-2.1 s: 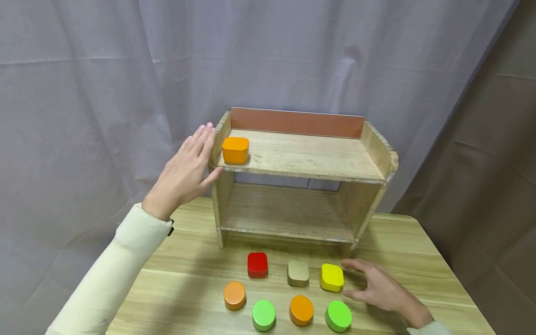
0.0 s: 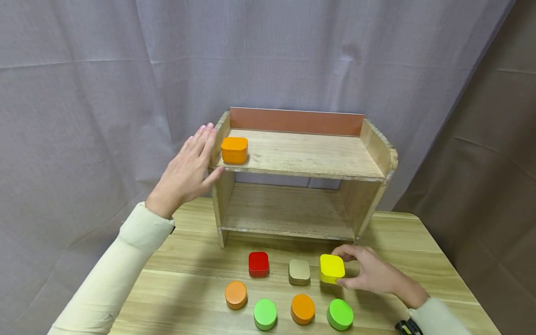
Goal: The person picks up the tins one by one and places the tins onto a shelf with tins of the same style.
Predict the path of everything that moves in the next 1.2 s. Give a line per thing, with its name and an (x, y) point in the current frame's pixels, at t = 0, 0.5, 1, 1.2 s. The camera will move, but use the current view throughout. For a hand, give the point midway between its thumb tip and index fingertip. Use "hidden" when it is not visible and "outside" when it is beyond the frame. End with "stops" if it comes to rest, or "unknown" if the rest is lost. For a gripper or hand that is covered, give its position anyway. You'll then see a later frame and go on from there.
yellow square tin: (332, 269) (326, 256) (311, 240) (305, 232)
right hand: (340, 269) (337, 256) (322, 240) (317, 233)

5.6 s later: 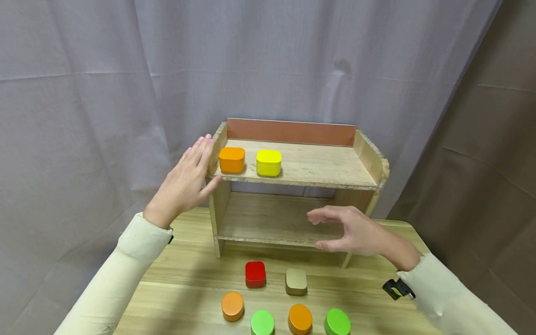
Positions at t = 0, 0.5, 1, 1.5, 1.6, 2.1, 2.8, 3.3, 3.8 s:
gold square tin: (296, 282) (296, 282) (296, 282) (297, 282) (296, 281) (300, 281) (304, 272) (307, 256) (314, 227)

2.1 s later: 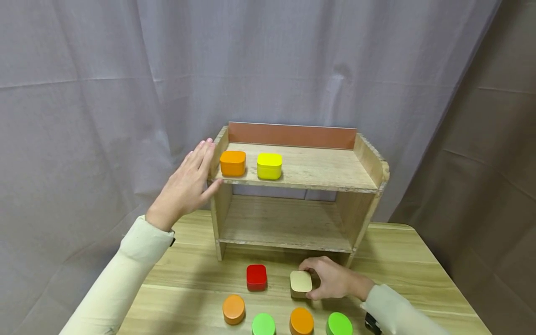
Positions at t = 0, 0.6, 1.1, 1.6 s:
gold square tin: (301, 284) (305, 274) (307, 259) (315, 229)
right hand: (310, 284) (315, 275) (318, 257) (326, 228)

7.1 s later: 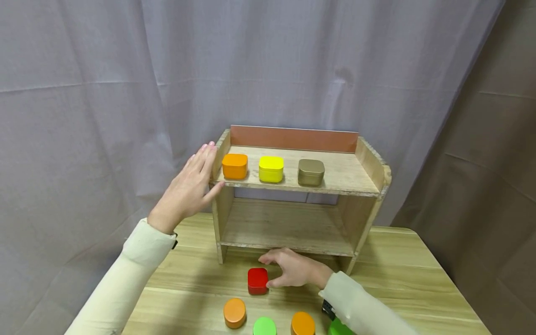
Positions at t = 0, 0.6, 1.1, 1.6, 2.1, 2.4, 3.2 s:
red square tin: (258, 281) (258, 281) (261, 283) (268, 282) (279, 274) (292, 268) (335, 232)
right hand: (272, 271) (268, 276) (273, 281) (281, 279) (292, 271) (305, 264) (348, 230)

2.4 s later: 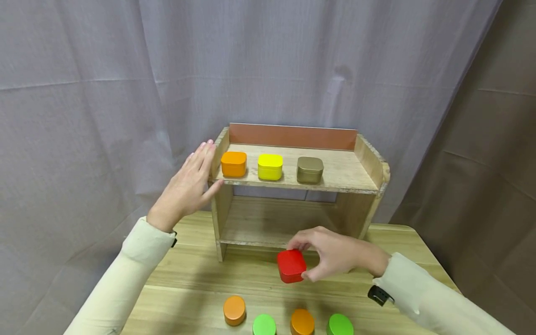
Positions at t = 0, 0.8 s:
red square tin: (291, 265) (334, 230)
right hand: (304, 262) (347, 227)

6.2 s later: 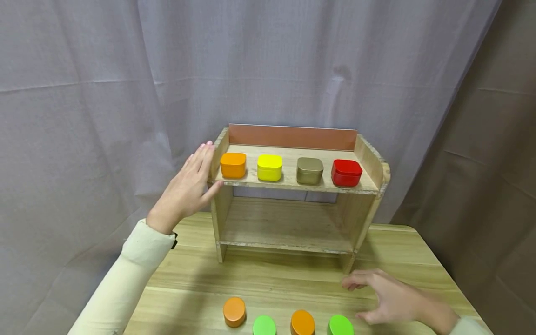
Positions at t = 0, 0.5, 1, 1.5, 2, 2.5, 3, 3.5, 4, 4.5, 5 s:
green round tin: (341, 327) (341, 327) (341, 327) (341, 327) (340, 325) (332, 312) (311, 299) (286, 286) (262, 271) (249, 257) (242, 241)
right hand: (355, 298) (351, 315) (348, 323) (348, 327) (347, 325) (340, 312) (319, 298) (294, 285) (272, 271) (258, 255) (251, 241)

